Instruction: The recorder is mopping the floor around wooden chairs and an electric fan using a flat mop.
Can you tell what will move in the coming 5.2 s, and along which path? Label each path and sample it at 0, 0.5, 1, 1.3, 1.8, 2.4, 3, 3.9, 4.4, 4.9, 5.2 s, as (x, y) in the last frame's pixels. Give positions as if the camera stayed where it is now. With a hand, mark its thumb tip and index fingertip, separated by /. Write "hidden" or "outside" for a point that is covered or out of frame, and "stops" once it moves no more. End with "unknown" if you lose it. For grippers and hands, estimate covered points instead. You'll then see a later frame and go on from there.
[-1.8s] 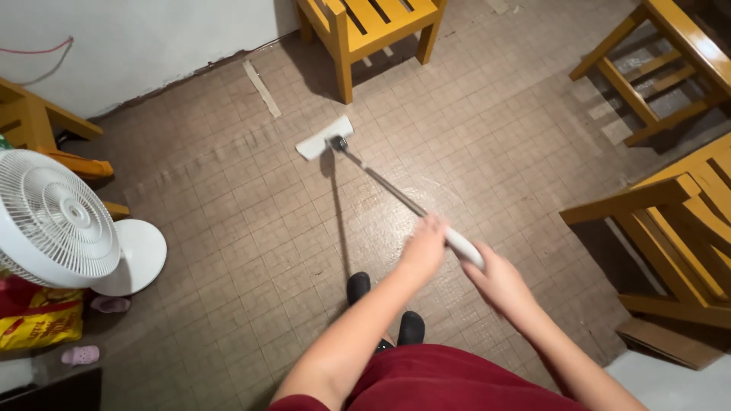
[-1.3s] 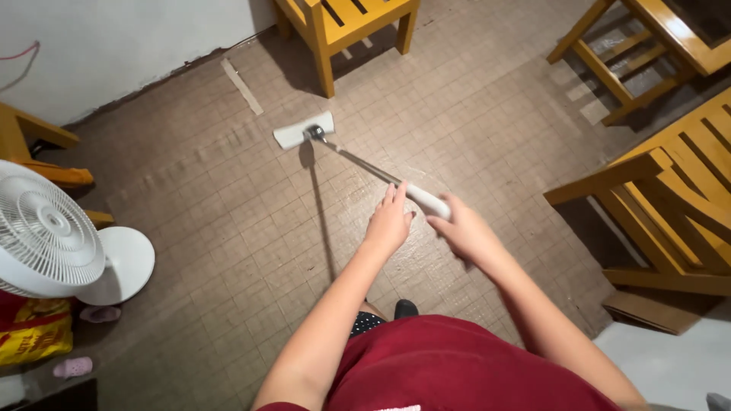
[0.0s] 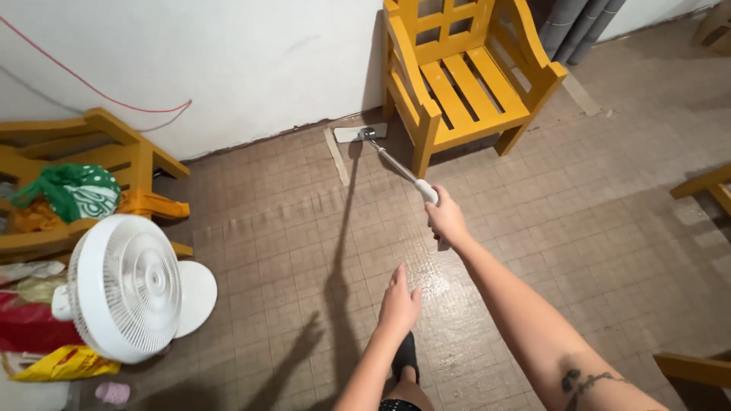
flat mop with white head and grip: (402, 170) (401, 183) (441, 171) (488, 257) (515, 332) (517, 368) (602, 407) (569, 364) (573, 368) (533, 324) (619, 391)
left hand: (419, 289)/(399, 262) (424, 261)/(408, 237) (443, 273)/(427, 247) (482, 298)/(462, 255) (558, 385)/(569, 366) outside/(565, 399) outside (592, 407)/(598, 397) outside (541, 361)/(548, 356) outside
right hand: (428, 206)/(432, 187) (437, 233)/(442, 210) (489, 209)/(487, 184) (569, 339)/(567, 299) outside/(607, 395) outside outside outside outside outside outside

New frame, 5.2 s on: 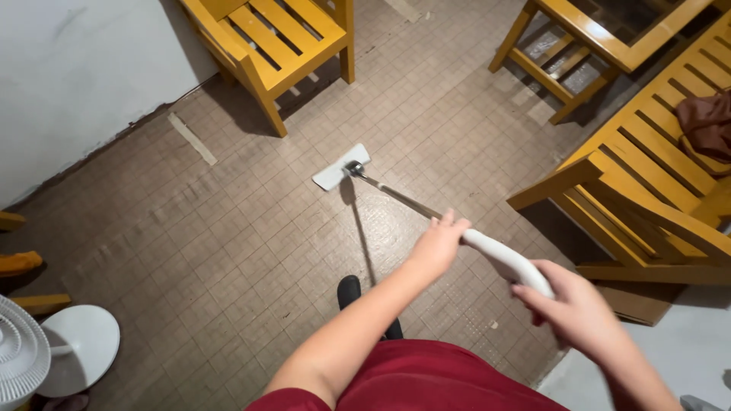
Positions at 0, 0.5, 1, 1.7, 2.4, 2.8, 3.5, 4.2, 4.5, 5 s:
flat mop with white head and grip: (425, 211) (461, 235) (478, 257) (394, 157) (379, 108) (415, 144) (481, 221) (559, 232) (510, 208) (452, 152)
left hand: (457, 235)/(465, 226) (487, 263)/(494, 251) (511, 280)/(514, 270) (411, 182)/(416, 174) (396, 140)/(401, 136) (436, 178)/(438, 172) (502, 243)/(501, 237) (578, 255)/(581, 248) (527, 234)/(531, 226) (452, 234)/(433, 212)
right hand: (513, 286)/(515, 274) (581, 326)/(565, 282) (608, 360)/(626, 327) (445, 210)/(453, 184) (425, 157)/(431, 131) (478, 190)/(481, 172) (583, 280)/(577, 251) (697, 323)/(693, 291) (593, 289)/(598, 258) (490, 200)/(492, 187)

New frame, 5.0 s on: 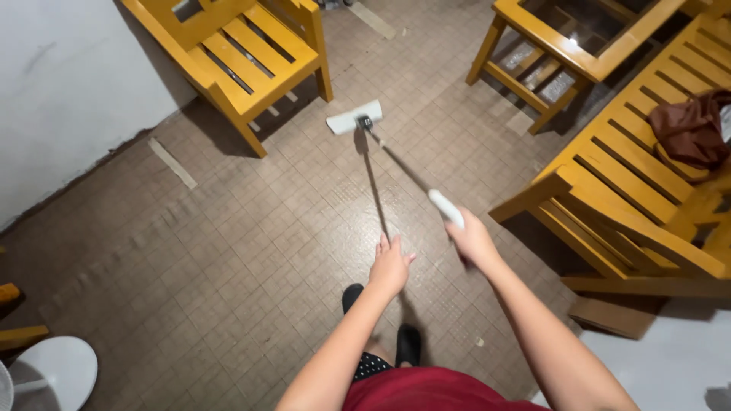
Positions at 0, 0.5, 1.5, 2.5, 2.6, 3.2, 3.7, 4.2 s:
flat mop with white head and grip: (411, 176) (403, 167) (412, 194) (448, 254) (441, 245) (372, 224) (344, 217) (429, 239)
left hand: (414, 257)/(396, 235) (410, 247)/(395, 227) (428, 232)/(431, 199) (510, 295)/(503, 281) (496, 289)/(490, 265) (415, 260)/(407, 248) (383, 240)/(380, 234) (471, 257)/(470, 250)
right hand: (448, 224)/(452, 210) (437, 216)/(441, 200) (466, 261)/(469, 242) (565, 329)/(557, 303) (546, 313)/(539, 285) (448, 285)/(434, 255) (411, 269)/(408, 248) (534, 281)/(541, 261)

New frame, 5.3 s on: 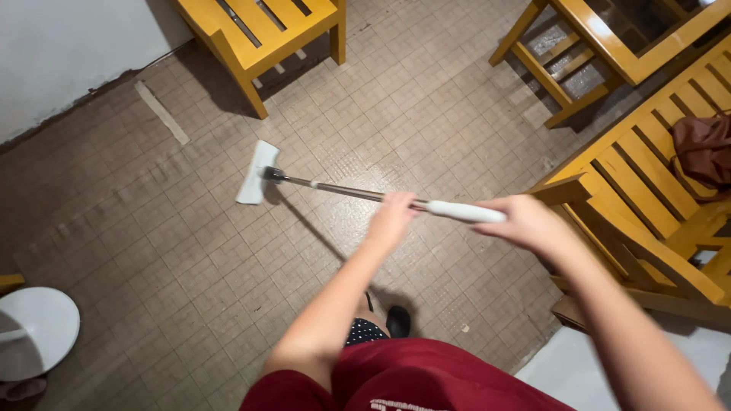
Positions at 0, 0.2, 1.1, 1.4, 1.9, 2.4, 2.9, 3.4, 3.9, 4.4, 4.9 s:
flat mop with white head and grip: (379, 196) (343, 194) (322, 211) (399, 232) (564, 296) (469, 254) (494, 268) (477, 234) (589, 298) (496, 207) (586, 297)
left hand: (419, 213)/(415, 201) (384, 216)/(379, 209) (335, 223)/(334, 207) (414, 239)/(410, 228) (558, 302)/(562, 287) (482, 275)/(482, 261) (507, 279)/(510, 270) (503, 259)/(500, 230) (660, 356)/(669, 329) (512, 272)/(512, 236) (535, 292)/(531, 259)
right hand: (475, 230)/(473, 209) (428, 236)/(428, 219) (394, 256)/(388, 234) (504, 290)/(491, 264) outside/(726, 377) (549, 339)/(546, 309) (606, 357)/(595, 320) (552, 293)/(534, 269) outside/(709, 379) (533, 263)/(533, 243) outside/(691, 383)

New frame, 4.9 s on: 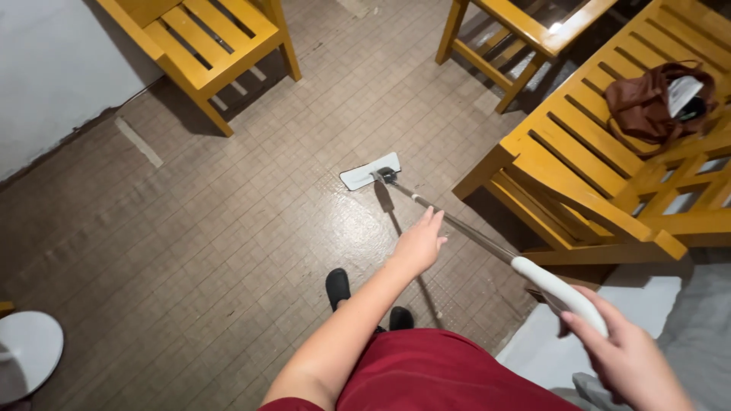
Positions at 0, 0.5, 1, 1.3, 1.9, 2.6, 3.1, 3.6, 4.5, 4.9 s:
flat mop with white head and grip: (471, 232) (416, 165) (382, 80) (395, 113) (390, 92) (464, 222) (475, 222) (428, 164) (408, 96) (468, 184)
left hand: (443, 241)/(438, 212) (433, 226)/(430, 197) (391, 168)/(388, 145) (391, 151)/(388, 132) (403, 157)/(399, 135) (482, 242)/(484, 233) (493, 244)/(496, 233) (438, 201)/(435, 171) (417, 171)/(411, 144) (482, 213)/(493, 195)
right hand: (561, 314)/(561, 293) (453, 217)/(463, 197) (412, 127)/(415, 122) (437, 174)/(445, 161) (425, 142)/(431, 128) (535, 311)/(539, 281) (548, 318)/(548, 289) (485, 229)/(493, 209) (447, 143)/(456, 137) (541, 251)/(557, 240)

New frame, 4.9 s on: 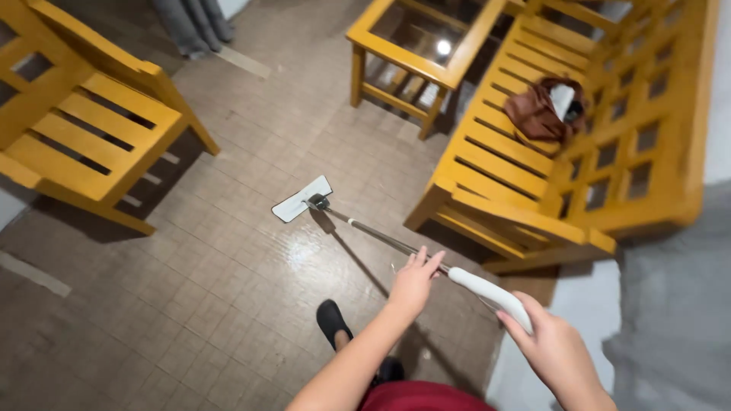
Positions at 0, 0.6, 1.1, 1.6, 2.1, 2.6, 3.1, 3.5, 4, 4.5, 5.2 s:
flat mop with white head and grip: (413, 252) (421, 251) (355, 181) (400, 281) (390, 250) (307, 192) (358, 197) (341, 187) (330, 193) (307, 234) (256, 279)
left hand: (436, 272)/(442, 252) (427, 270)/(444, 257) (365, 260)/(353, 234) (415, 296)/(423, 268) (410, 258)/(410, 255) (331, 207)/(335, 198) (383, 201)/(379, 197) (365, 185)/(363, 188) (349, 177)/(342, 179) (329, 219)/(331, 216) (316, 268)/(290, 275)
right hand: (502, 317)/(513, 298) (496, 329)/(511, 308) (402, 225)/(410, 212) (492, 361)/(493, 339) (488, 303)/(490, 277) (370, 233)/(371, 214) (469, 201)/(458, 181) (436, 170)/(409, 155) (407, 114)/(386, 110) (380, 184)/(367, 175) (318, 224)/(331, 221)

